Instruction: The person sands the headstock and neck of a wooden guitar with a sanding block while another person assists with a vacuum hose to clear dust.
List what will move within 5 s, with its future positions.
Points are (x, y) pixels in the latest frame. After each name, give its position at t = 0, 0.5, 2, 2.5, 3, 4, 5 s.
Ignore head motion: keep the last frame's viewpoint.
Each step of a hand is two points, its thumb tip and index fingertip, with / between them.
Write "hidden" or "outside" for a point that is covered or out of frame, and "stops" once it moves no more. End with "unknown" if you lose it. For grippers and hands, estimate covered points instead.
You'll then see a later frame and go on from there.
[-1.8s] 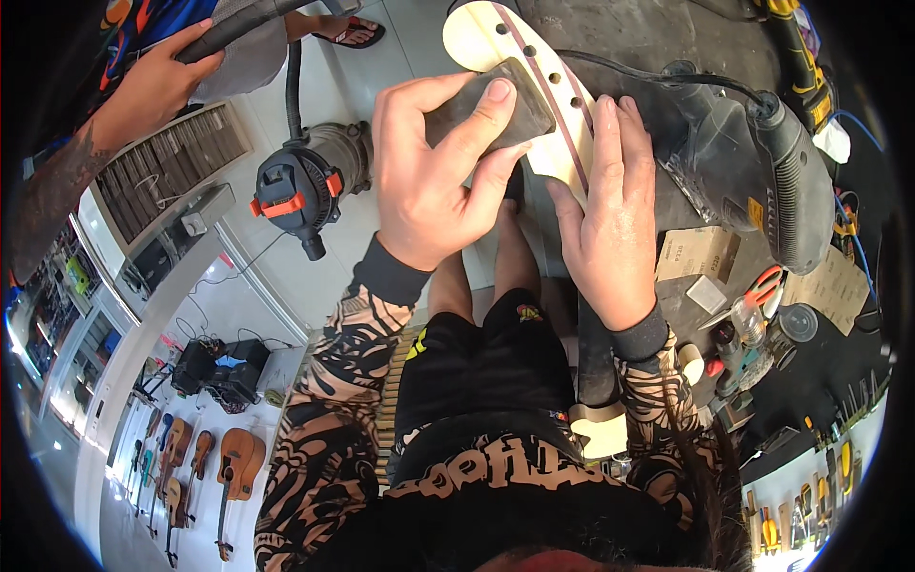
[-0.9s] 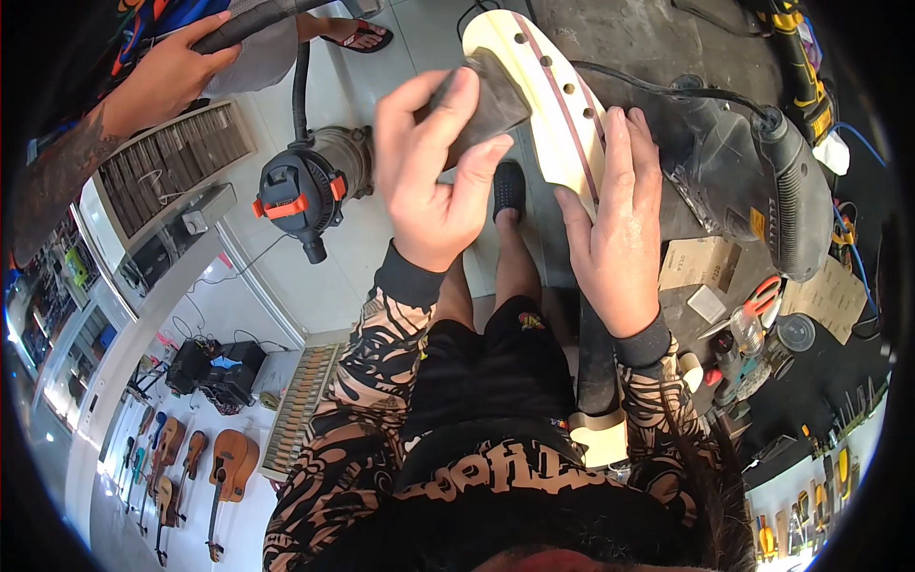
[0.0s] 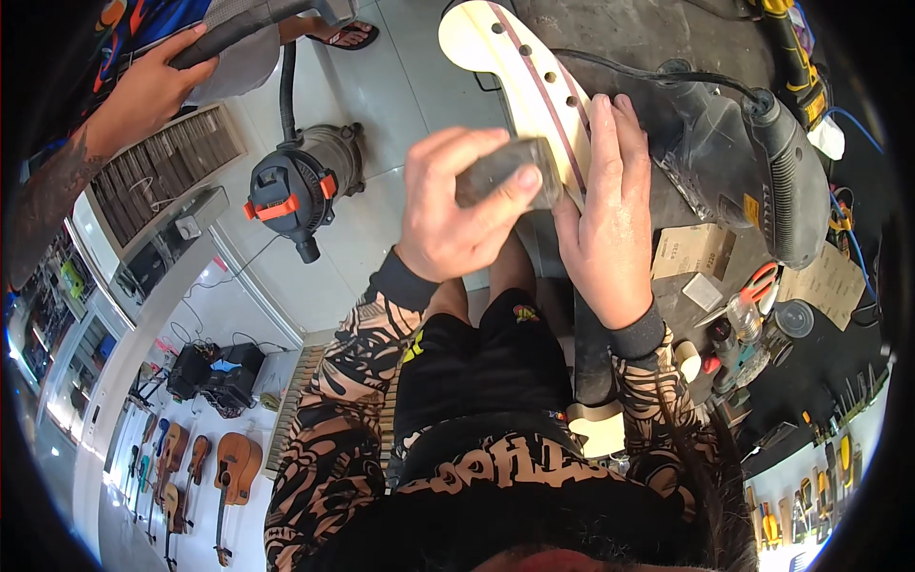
dark gray sanding block: (510, 174) (507, 175) (453, 86) (431, 14) (445, 80) (441, 105) (403, 270)
left hand: (513, 188)/(534, 165) (525, 199)/(531, 165) (484, 108)/(432, 68) (457, 23)/outside (471, 102)/(470, 69) (459, 111)/(446, 90) (415, 287)/(406, 253)
right hand: (562, 186)/(599, 95) (561, 183)/(602, 95) (562, 184)/(600, 97) (561, 183)/(597, 95) (560, 187)/(596, 95) (559, 191)/(595, 96) (551, 166)/(594, 82)

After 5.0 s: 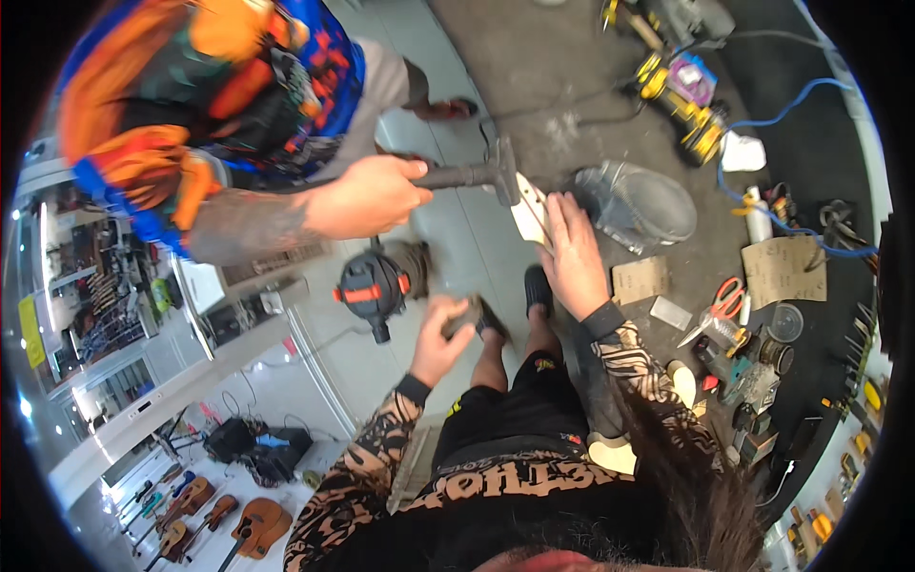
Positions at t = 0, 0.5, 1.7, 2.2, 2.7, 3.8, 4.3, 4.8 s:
dark gray sanding block: (462, 317) (387, 380) (427, 353) (379, 372) (382, 366) (364, 376) (356, 380) (396, 382)
left hand: (469, 329)/(465, 306) (395, 389)/(391, 372) (418, 382)/(417, 356) (376, 393)/(369, 369) (380, 388)/(375, 363) (371, 402)/(357, 369) (362, 401)/(350, 370) (400, 404)/(398, 363)
right hand: (545, 248)/(552, 195) (569, 249)/(568, 208) (454, 375)/(454, 337) (385, 392)/(388, 350) (385, 380)/(394, 342) (366, 388)/(371, 359) (356, 390)/(361, 365) (438, 412)/(442, 342)

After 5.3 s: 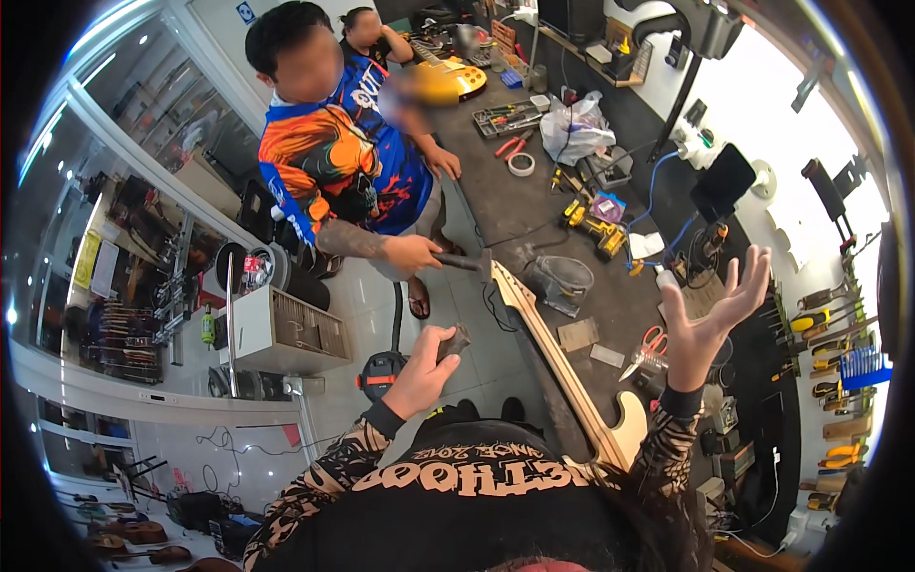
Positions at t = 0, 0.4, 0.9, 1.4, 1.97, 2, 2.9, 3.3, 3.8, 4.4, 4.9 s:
dark gray sanding block: (452, 345) (449, 365) (454, 366) (442, 370) (445, 377) (449, 375) (477, 379) (481, 381) stops
left hand: (453, 357)/(450, 335) (452, 378)/(447, 357) (457, 379)/(450, 358) (447, 382)/(437, 360) (451, 390)/(441, 366) (454, 390)/(443, 366) (475, 398)/(472, 368) unknown
right hand: (662, 278)/(761, 249) (681, 267)/(782, 252) (672, 260)/(785, 242) (665, 221)/(764, 204) (596, 279)/(627, 222) (578, 298)/(596, 236) (480, 402)/(487, 360) (484, 397)/(488, 360) (485, 399)/(491, 366) stops

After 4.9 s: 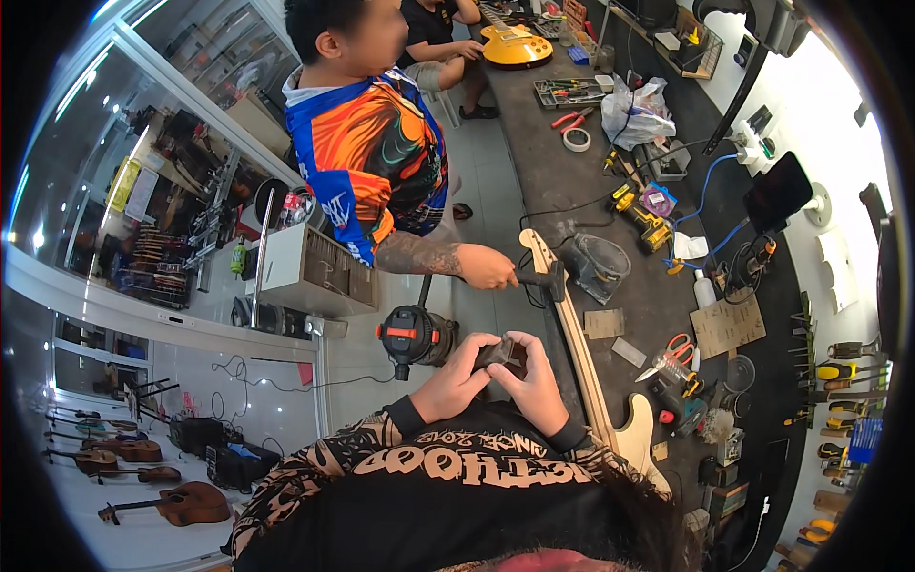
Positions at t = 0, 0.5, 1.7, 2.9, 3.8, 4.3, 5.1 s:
dark gray sanding block: (496, 355) (498, 352) (506, 370) (453, 373) (455, 353) (454, 352) (456, 363)
left hand: (489, 370)/(495, 339) (490, 370)/(497, 340) (503, 389)/(507, 358) (459, 379)/(452, 364) (462, 363)/(455, 346) (463, 362)/(457, 346) (464, 374)/(460, 356)
right hand: (491, 369)/(507, 337) (494, 367)/(511, 335) (501, 379)/(523, 335) (532, 288)/(533, 256) (540, 290)/(533, 261) (526, 286)/(517, 258) (529, 282)/(516, 254)

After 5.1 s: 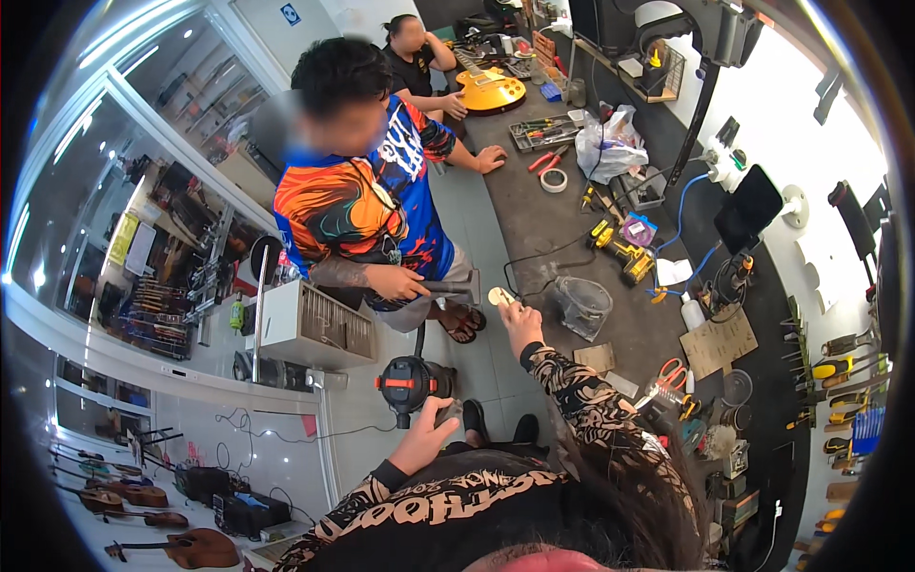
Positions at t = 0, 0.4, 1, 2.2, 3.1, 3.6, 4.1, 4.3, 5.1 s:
dark gray sanding block: (448, 412) (447, 414) (448, 405) (444, 408) (508, 330) stops
left hand: (456, 422)/(451, 405) (455, 423)/(451, 408) (455, 414)/(450, 398) (450, 413)/(447, 402) (511, 329)/(508, 324) stops
right hand: (517, 326)/(502, 300) (517, 327)/(503, 302) (520, 323)/(509, 301) (502, 309)/(511, 299) (516, 304)/(524, 311) stops

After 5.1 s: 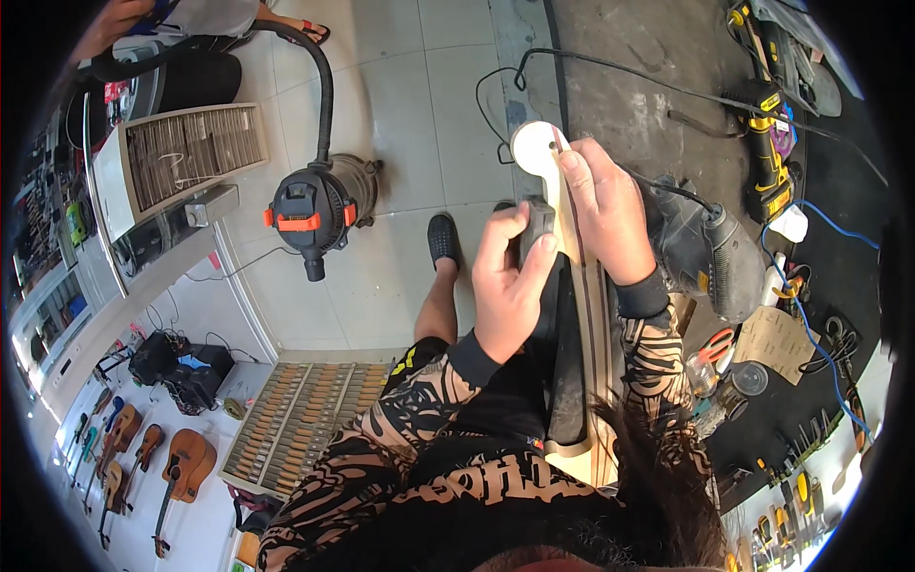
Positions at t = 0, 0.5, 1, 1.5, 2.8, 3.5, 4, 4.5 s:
dark gray sanding block: (536, 229) (536, 206) (534, 202) (537, 215) (532, 209) (534, 201) (538, 208) (540, 222)
left hand: (545, 236)/(532, 214) (548, 217)/(535, 197) (544, 208)/(530, 188) (547, 226)/(534, 206) (545, 222)/(531, 200) (545, 207)/(528, 183) (552, 227)/(537, 204) (548, 240)/(528, 209)

